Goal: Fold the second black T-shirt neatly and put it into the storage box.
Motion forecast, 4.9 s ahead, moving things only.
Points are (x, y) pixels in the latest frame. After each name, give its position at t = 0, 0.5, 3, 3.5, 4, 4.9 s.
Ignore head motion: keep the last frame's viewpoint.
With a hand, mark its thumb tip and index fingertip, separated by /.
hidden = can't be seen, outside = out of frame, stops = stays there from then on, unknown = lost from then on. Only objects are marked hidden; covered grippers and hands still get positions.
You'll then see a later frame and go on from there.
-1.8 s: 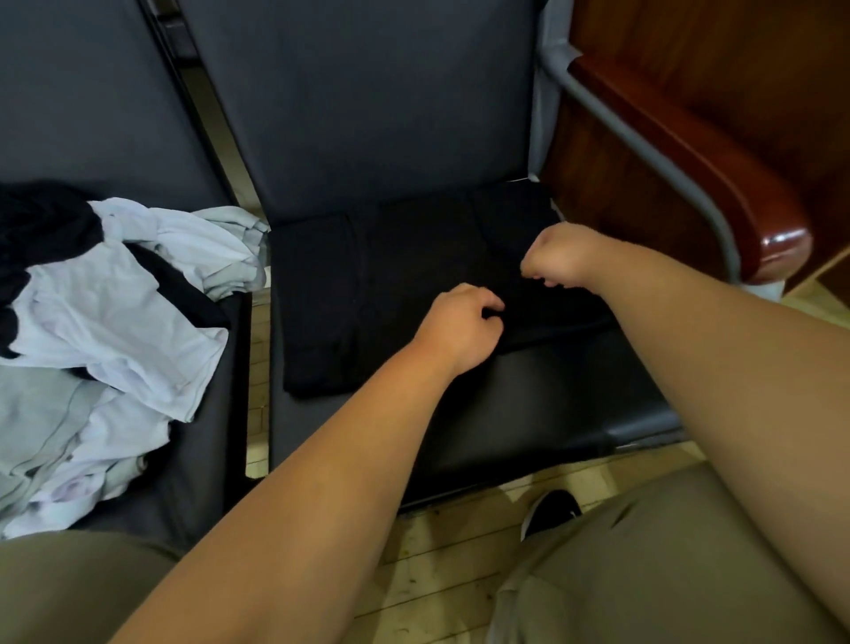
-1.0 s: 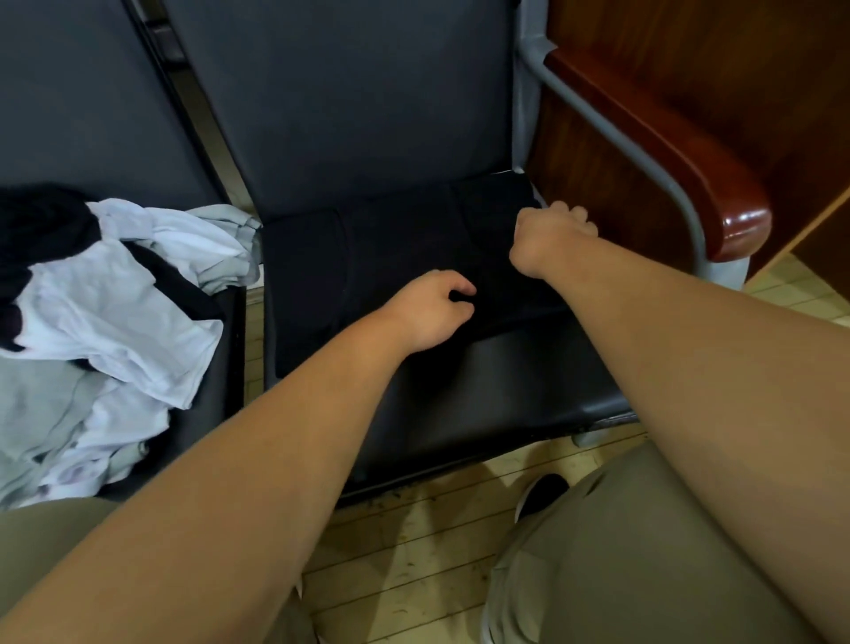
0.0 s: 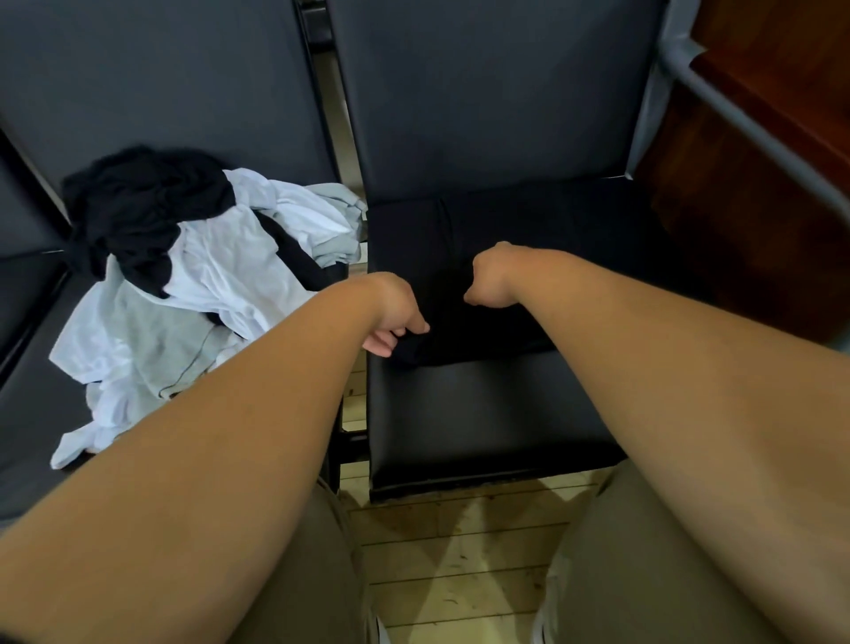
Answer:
black T-shirt: (498, 252) (495, 257) (505, 271) (522, 275) (515, 294) (492, 289)
left hand: (428, 329)/(413, 325) (385, 320)/(376, 320) (469, 311)/(462, 325) (516, 292)/(498, 298) (446, 342)/(462, 289) (566, 408)/(568, 385)

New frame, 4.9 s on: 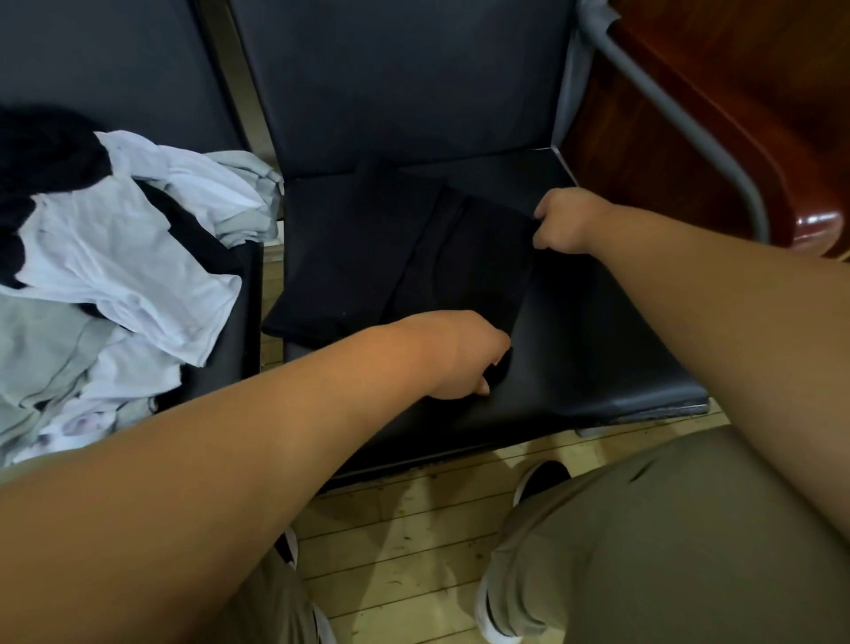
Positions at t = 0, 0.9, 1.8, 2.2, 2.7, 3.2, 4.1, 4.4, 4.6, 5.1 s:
black T-shirt: (418, 266) (402, 265) (397, 273) (387, 270) (391, 263) (412, 262) (413, 264) (415, 272) stops
left hand: (490, 386)/(492, 362) (364, 290)/(352, 305) (309, 316)/(301, 323) (317, 307)/(278, 311) (328, 319)/(320, 300) (376, 315)/(383, 321) (353, 251)/(351, 256) (353, 249)/(343, 255) (347, 251)/(332, 256) (369, 268)/(351, 261)
right hand: (538, 244)/(543, 223) (443, 177)/(460, 124) (388, 167)/(396, 159) (383, 170)/(387, 170) (404, 257)/(424, 287) (432, 333)/(420, 343) (435, 234)/(440, 236) (432, 238)/(444, 240) (434, 247)/(447, 241) (405, 251)/(412, 256)

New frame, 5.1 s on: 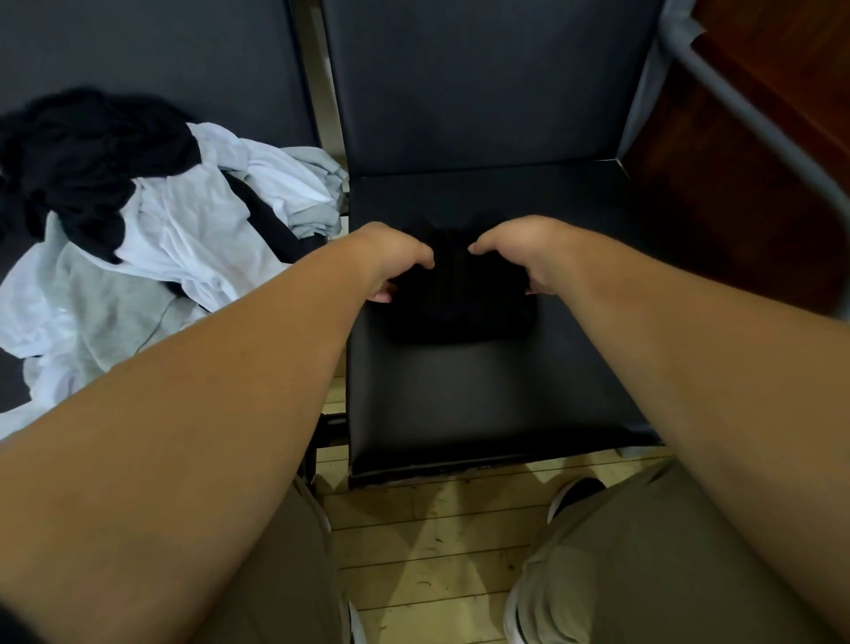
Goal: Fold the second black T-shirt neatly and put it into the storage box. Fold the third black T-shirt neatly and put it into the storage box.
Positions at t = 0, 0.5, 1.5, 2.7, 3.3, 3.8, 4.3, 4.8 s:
black T-shirt: (458, 276) (473, 240) (845, 333) (840, 570) (840, 570) (840, 570) hidden hidden
left hand: (436, 267)/(417, 260) (452, 232)/(440, 214) outside outside outside outside (466, 219)/(450, 214) (183, 223)/(203, 225)
right hand: (471, 253)/(475, 259) (515, 212)/(546, 205) outside outside outside outside (553, 206)/(534, 210) (235, 198)/(237, 208)

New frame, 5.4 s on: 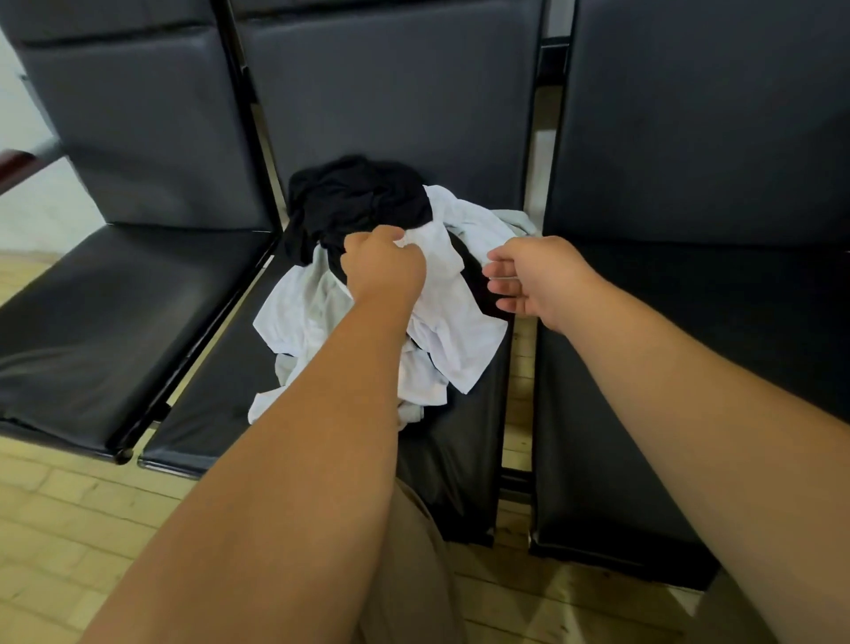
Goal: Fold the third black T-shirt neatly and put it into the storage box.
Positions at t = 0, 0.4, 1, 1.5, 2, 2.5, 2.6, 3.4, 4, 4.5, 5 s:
black T-shirt: (352, 206) (359, 205) (380, 222) (458, 257) (619, 291) (743, 287) (748, 301) (697, 379) (707, 363) (723, 380) (755, 335)
left hand: (400, 252)/(398, 233) (369, 272)/(377, 277) (485, 275)/(491, 278) (441, 266)/(456, 274) (620, 202)/(657, 208) (630, 253)/(610, 200) (630, 258)/(631, 195) (756, 308)/(759, 289) (696, 272)/(696, 242) (719, 321)/(708, 269) (684, 330)/(672, 315)
right hand: (496, 258)/(490, 259) (511, 256)/(500, 257) (497, 233)/(470, 276) (546, 243)/(520, 248) (684, 240)/(626, 260) outside outside (730, 340)/(712, 294) (737, 357)/(754, 309) (729, 309)/(721, 296) outside

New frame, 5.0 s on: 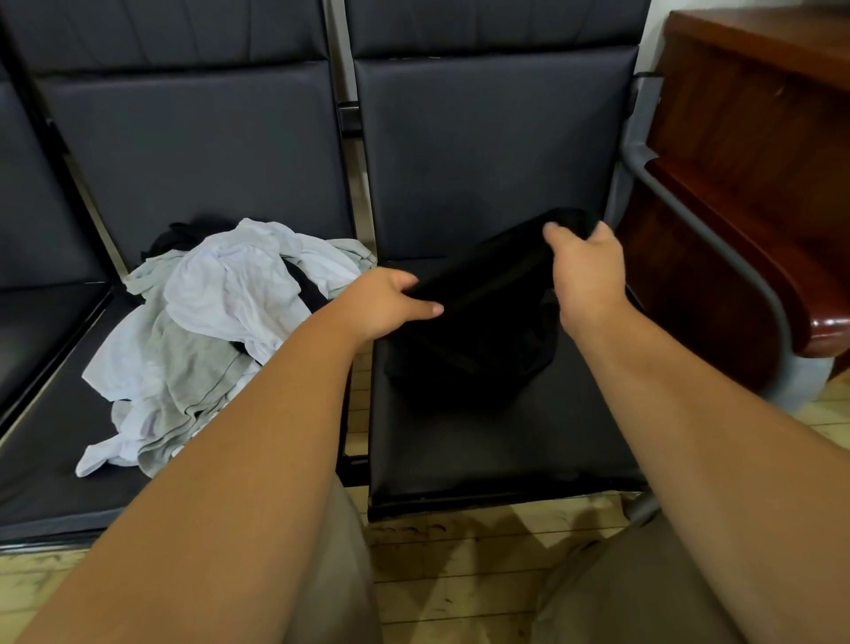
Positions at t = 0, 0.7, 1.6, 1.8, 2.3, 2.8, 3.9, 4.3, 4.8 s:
black T-shirt: (485, 305) (486, 322) (558, 176) (671, 54) hidden (592, 363) (526, 404) (525, 410) (516, 409)
left hand: (441, 309)/(436, 301) (426, 338)/(420, 328) outside unknown
right hand: (546, 220)/(550, 222) (523, 241)/(529, 244) outside unknown

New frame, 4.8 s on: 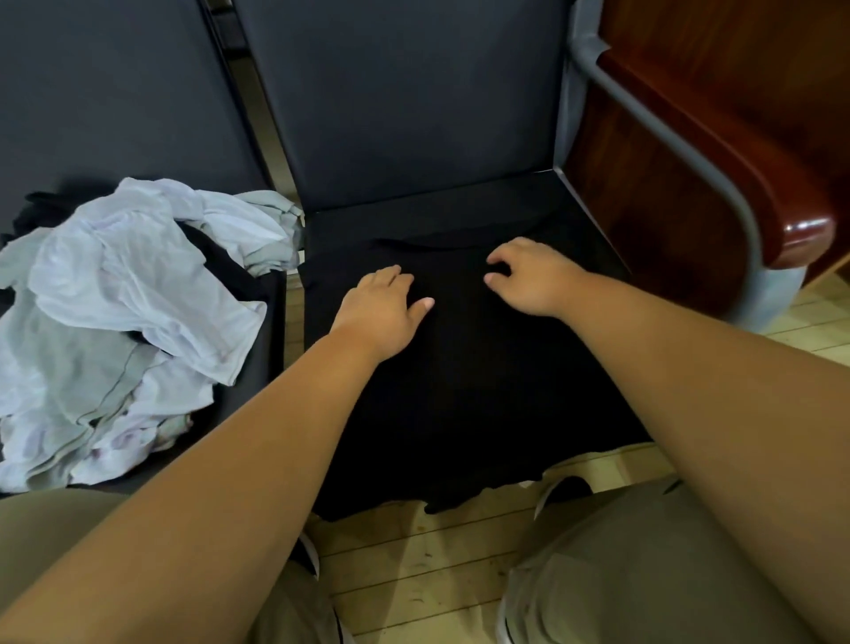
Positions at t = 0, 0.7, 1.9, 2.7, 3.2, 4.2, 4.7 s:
black T-shirt: (471, 365) (471, 365) (470, 357) (464, 333) (467, 326) (467, 326) (473, 332)
left hand: (430, 298)/(406, 272) (428, 295)/(410, 269) (404, 292)/(382, 261) (405, 246)/(385, 222) (406, 244)/(377, 238) (480, 524)/(433, 499) (489, 512)/(461, 500)
right hand: (484, 275)/(489, 257) (470, 263)/(485, 240) (496, 280)/(524, 246) (490, 235)/(516, 204) (499, 221)/(535, 203) (608, 462)/(610, 479) (570, 499)/(588, 462)

